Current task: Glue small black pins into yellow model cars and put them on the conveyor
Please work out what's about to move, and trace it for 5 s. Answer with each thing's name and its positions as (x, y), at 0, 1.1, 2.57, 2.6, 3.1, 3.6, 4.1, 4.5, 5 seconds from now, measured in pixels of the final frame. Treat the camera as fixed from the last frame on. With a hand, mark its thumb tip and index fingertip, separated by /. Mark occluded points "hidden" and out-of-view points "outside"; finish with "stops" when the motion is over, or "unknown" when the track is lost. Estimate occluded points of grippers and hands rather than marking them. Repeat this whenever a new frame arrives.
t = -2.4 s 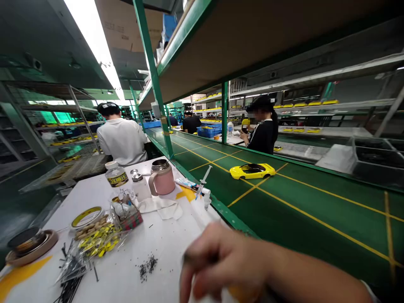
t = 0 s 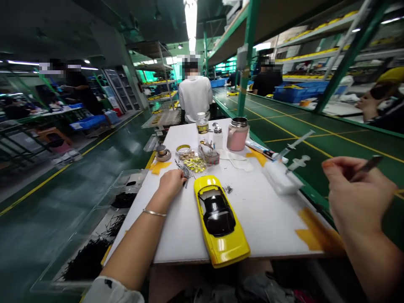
glue syringe with purple needle: (297, 164) (312, 162) (330, 197) (332, 198) (340, 200) (307, 235) (250, 229) (243, 231) (241, 229)
metal tweezers: (365, 169) (322, 166) (347, 197) (349, 198) (365, 204) (331, 233) (272, 222) (264, 222) (261, 221)
left hand: (187, 178)/(182, 179) (180, 183)/(183, 186) (224, 225)/(241, 213) (225, 227)/(240, 213) (223, 221)/(238, 209) (205, 181)/(207, 177) (197, 179)/(194, 174) stops
right hand: (325, 164)/(323, 159) (300, 163)/(308, 151) (352, 176)/(336, 197) (355, 176)/(339, 197) (368, 186)/(360, 198) (322, 210)/(325, 227) (257, 214)/(256, 224) (251, 216)/(250, 229) (248, 214)/(248, 228)

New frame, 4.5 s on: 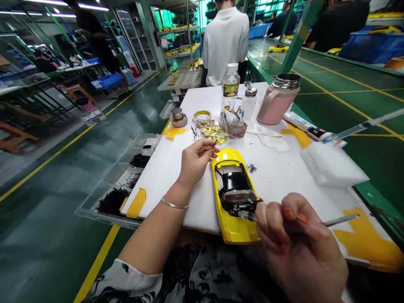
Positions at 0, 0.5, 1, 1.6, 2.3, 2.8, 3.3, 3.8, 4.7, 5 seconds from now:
glue syringe with purple needle: (281, 224) (278, 222) (300, 219) (309, 219) (293, 216) (304, 191) (292, 193) (291, 192) outside outside
metal tweezers: (325, 224) (319, 221) (357, 216) (366, 215) (338, 212) (336, 195) (327, 194) (326, 193) outside outside
right hand: (301, 209)/(294, 224) (295, 206)/(290, 223) (329, 205)/(322, 215) (337, 202)/(332, 212) (303, 204)/(292, 226) (344, 173)/(343, 186) (335, 174)/(331, 187) (333, 173)/(328, 187) outside outside

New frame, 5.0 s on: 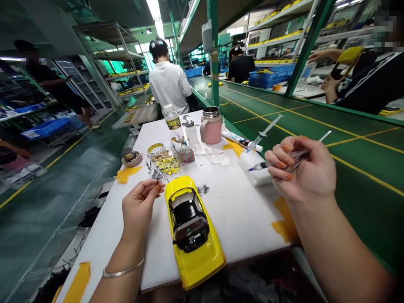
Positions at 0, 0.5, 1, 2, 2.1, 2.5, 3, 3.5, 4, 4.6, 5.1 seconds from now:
metal tweezers: (309, 151) (286, 148) (332, 234) (236, 251) (230, 245) (223, 243) (220, 244) (222, 241) (228, 247) (264, 191) (219, 166)
long thin black pin: (157, 182) (157, 181) (162, 228) (202, 248) (201, 241) (200, 235) (200, 233) hidden hidden hidden hidden
left hand: (161, 185)/(158, 182) (160, 185)/(157, 182) (156, 221)/(160, 224) (158, 261)/(159, 253) (161, 253)/(159, 240) (167, 244)/(164, 230) (182, 245)/(170, 213) (182, 246)/(172, 212) (183, 245)/(173, 213) (181, 234)/(166, 213) (181, 238)/(170, 223)
right hand: (293, 136)/(291, 152) (274, 134)/(271, 148) (272, 205)/(271, 201) (213, 240)/(209, 247) (210, 236)/(206, 242) (209, 233)/(202, 239) (209, 234)/(203, 237) (216, 236)/(205, 235) (219, 234)/(206, 238) (241, 198)/(247, 203) (207, 173)/(211, 173)

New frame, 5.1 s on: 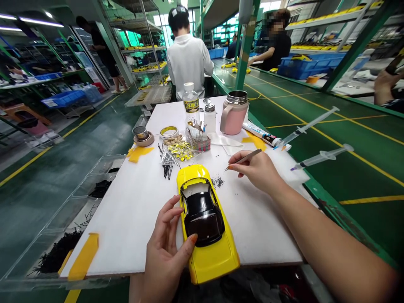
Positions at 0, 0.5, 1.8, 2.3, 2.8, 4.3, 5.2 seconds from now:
metal tweezers: (244, 159) (241, 164) (240, 166) (239, 166) (241, 166) (238, 171) (242, 169)
left hand: (193, 230)/(182, 212) (183, 232)/(181, 219) (183, 232)/(184, 222) stops
right hand: (228, 165)/(231, 166) (226, 170)/(226, 170) (224, 171)/(225, 173) (222, 171)/(225, 174) (225, 171)/(227, 173) (226, 175)/(224, 177) (228, 174)/(226, 176)

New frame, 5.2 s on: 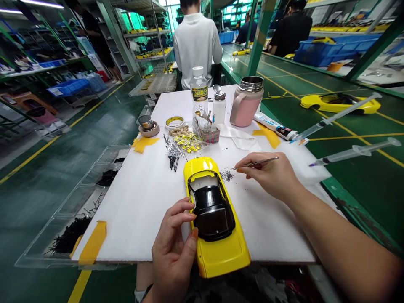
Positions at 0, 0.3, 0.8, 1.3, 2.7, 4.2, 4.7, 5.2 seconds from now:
yellow model car: (213, 215) (212, 213) (213, 214) (213, 214) (211, 213) (377, 255) outside outside
metal tweezers: (256, 163) (249, 168) (241, 186) (239, 188) (238, 218) hidden hidden hidden
left hand: (192, 229)/(194, 219) (192, 229)/(193, 219) (193, 231)/(193, 219) (194, 233)/(193, 218) (195, 231)/(194, 218) (175, 230)/(165, 214) (186, 229)/(182, 215) (240, 302)/(253, 300)
right hand: (240, 168)/(237, 170) (238, 180)/(235, 186) (238, 194)/(233, 202) (236, 195)/(231, 203) (249, 217)/(232, 200) outside outside outside

